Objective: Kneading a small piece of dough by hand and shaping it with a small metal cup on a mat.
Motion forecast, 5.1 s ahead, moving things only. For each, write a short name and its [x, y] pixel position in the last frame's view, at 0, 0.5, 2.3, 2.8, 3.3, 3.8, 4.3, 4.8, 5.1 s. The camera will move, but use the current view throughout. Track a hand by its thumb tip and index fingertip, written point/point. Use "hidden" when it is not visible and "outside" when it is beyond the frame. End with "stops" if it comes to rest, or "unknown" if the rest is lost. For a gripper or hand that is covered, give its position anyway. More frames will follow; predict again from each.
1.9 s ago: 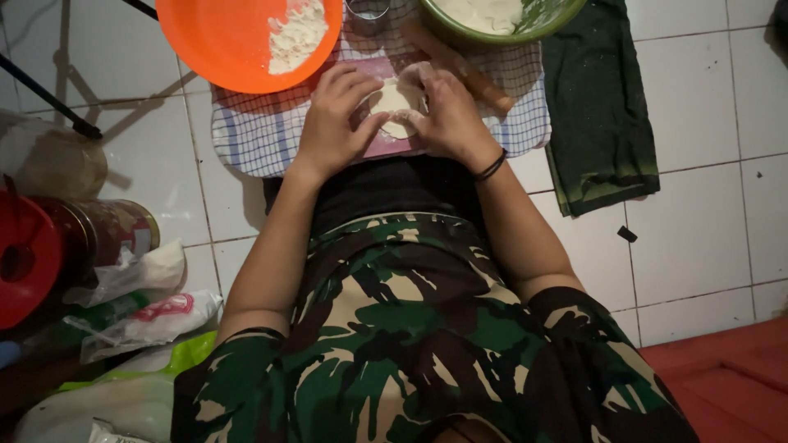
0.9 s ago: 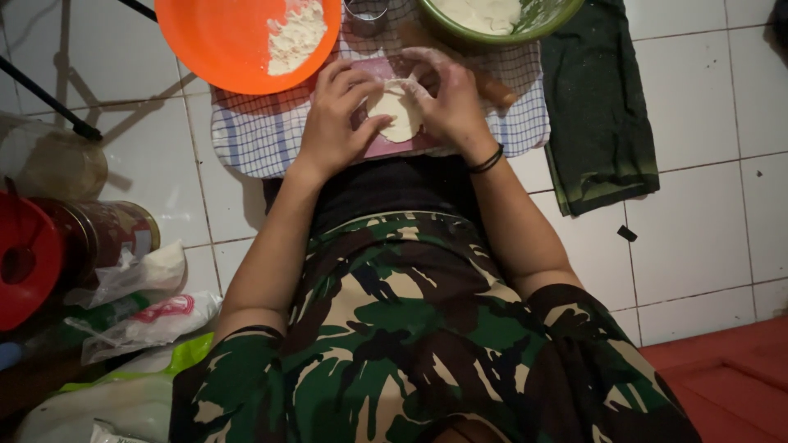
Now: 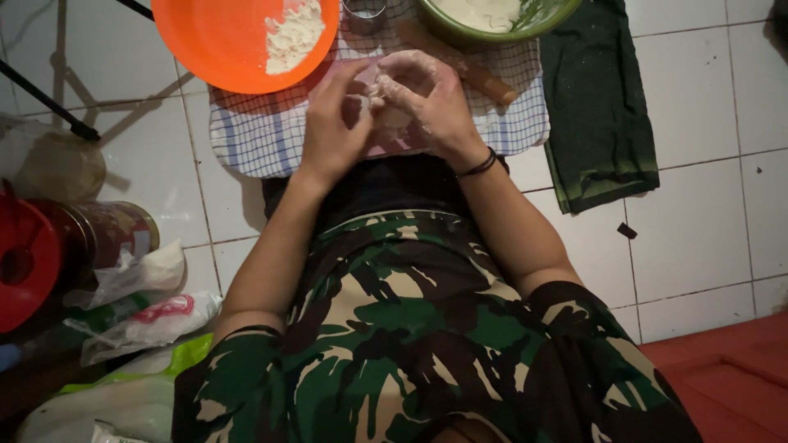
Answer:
round flat dough disc: [393, 113] [389, 105] hidden outside stops
small lump of dough: [376, 94] [363, 83] hidden [317, 38] [340, 84] [348, 66] [344, 70] [345, 63] [356, 60]
left hand: [368, 112]/[370, 63] [351, 90]/[358, 68] outside [320, 49]/[323, 28] [338, 108]/[333, 87] [343, 90]/[344, 59] [341, 80]/[344, 48] [343, 74]/[340, 44] [350, 63]/[347, 50]
right hand: [383, 90]/[379, 68] [391, 121]/[399, 81] unknown

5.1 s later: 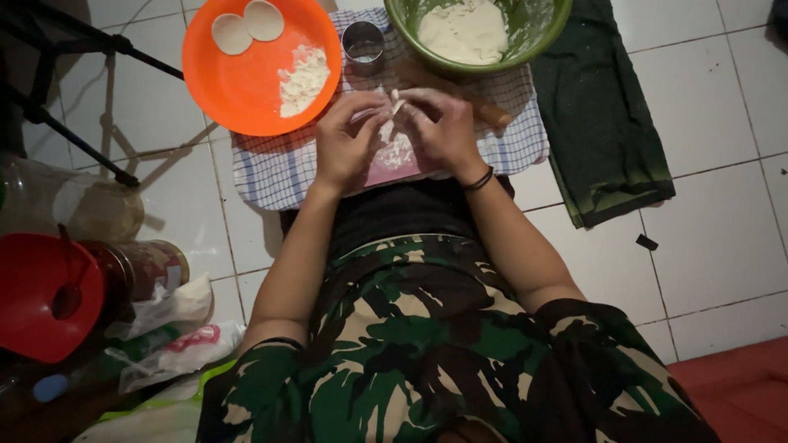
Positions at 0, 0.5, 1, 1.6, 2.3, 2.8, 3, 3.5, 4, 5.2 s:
left hand: [388, 112]/[386, 101] [388, 125]/[387, 102] [392, 126]/[387, 117] [389, 122]/[386, 105] [389, 123]/[389, 108] [389, 122]/[391, 109] [382, 115]/[384, 102] [344, 99]/[353, 92] [346, 99]/[358, 98] [393, 132]/[392, 114]
right hand: [402, 109]/[396, 96] [398, 130]/[386, 103] [401, 127]/[390, 117] [397, 118]/[388, 111] [407, 136]/[407, 110] [397, 135]/[397, 128] [400, 134]/[401, 130] [395, 129]/[386, 105] [387, 124]/[385, 113] [415, 112]/[401, 96]

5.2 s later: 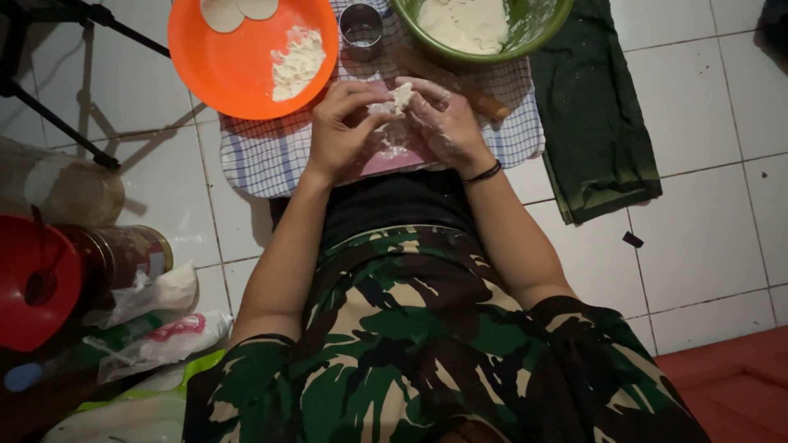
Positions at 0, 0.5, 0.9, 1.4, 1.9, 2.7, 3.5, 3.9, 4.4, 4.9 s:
left hand: [390, 119]/[390, 100] [396, 121]/[393, 95] [394, 112]/[390, 99] [400, 113]/[391, 104] [399, 94]/[393, 87] [397, 98]/[396, 91] [390, 103]/[384, 97] [388, 102]/[384, 93] [388, 114]/[380, 86] [393, 108]/[384, 107]
right hand: [413, 99]/[399, 82] [400, 107]/[395, 105] [399, 111]/[392, 90] [398, 119]/[396, 93] [404, 100]/[400, 89] [399, 105]/[398, 90] [385, 103]/[384, 88] [388, 109]/[388, 79] [390, 106]/[388, 88] [385, 113]/[387, 104]

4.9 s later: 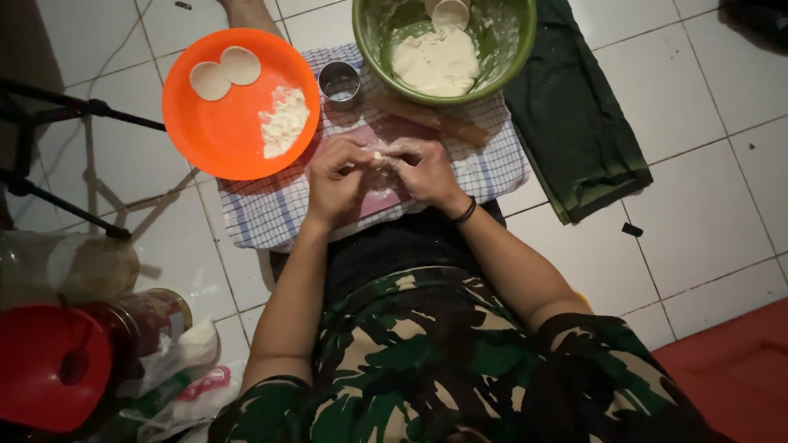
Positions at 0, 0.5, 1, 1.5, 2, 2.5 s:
small lump of dough: [378, 156] [463, 74] [440, 22] [436, 25] [440, 27] [436, 35]
left hand: [383, 160]/[374, 161] [369, 154]/[367, 145] [381, 148]/[378, 138] [421, 63]/[415, 34] [426, 61]/[421, 39] [426, 61]/[418, 42]
right hand: [376, 163]/[377, 155] [431, 64]/[418, 52] [459, 23]/[461, 25] [446, 43]/[458, 35] [438, 49]/[458, 36] [442, 53]/[456, 33]

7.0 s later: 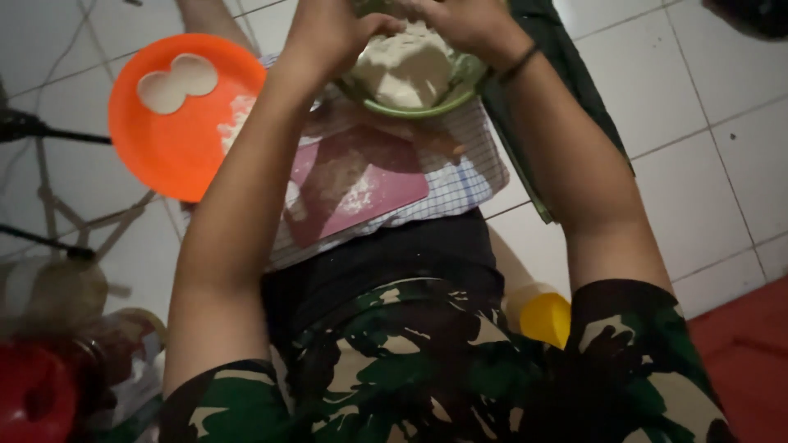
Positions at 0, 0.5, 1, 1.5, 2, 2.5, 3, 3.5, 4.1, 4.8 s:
small lump of dough: [410, 23] [340, 163] [340, 183] [329, 169] [324, 178] [320, 174] [325, 169] [327, 173] [316, 169] [323, 176]
left hand: [392, 29]/[372, 4] [338, 168]/[331, 152] [334, 188]/[337, 182] [315, 169]/[310, 157] [344, 189]/[324, 160] [326, 175]/[315, 166] [323, 170]/[313, 154] [336, 177]/[323, 172] [318, 168]/[307, 158] [321, 172]/[317, 165]

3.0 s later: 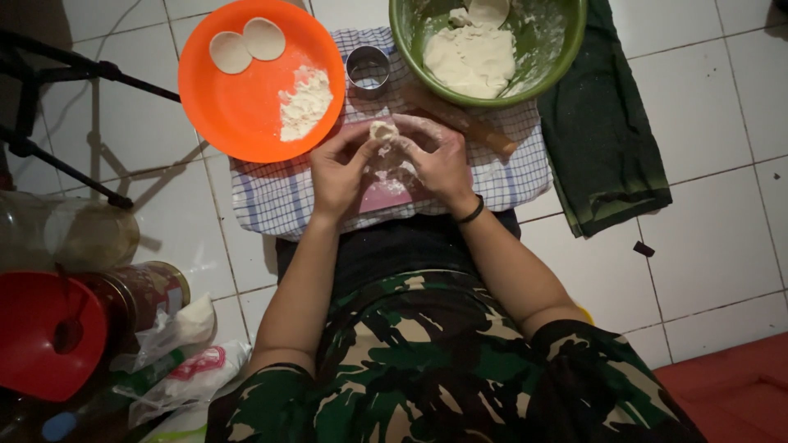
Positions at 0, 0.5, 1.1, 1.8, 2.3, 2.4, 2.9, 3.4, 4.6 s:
left hand: [381, 133]/[373, 118] [391, 142]/[380, 135] [377, 130]/[369, 119] [381, 133]/[379, 126] [369, 132]/[368, 122] [369, 135]/[365, 123] [383, 142]/[374, 117] [383, 140]/[380, 125] [384, 143]/[381, 135]

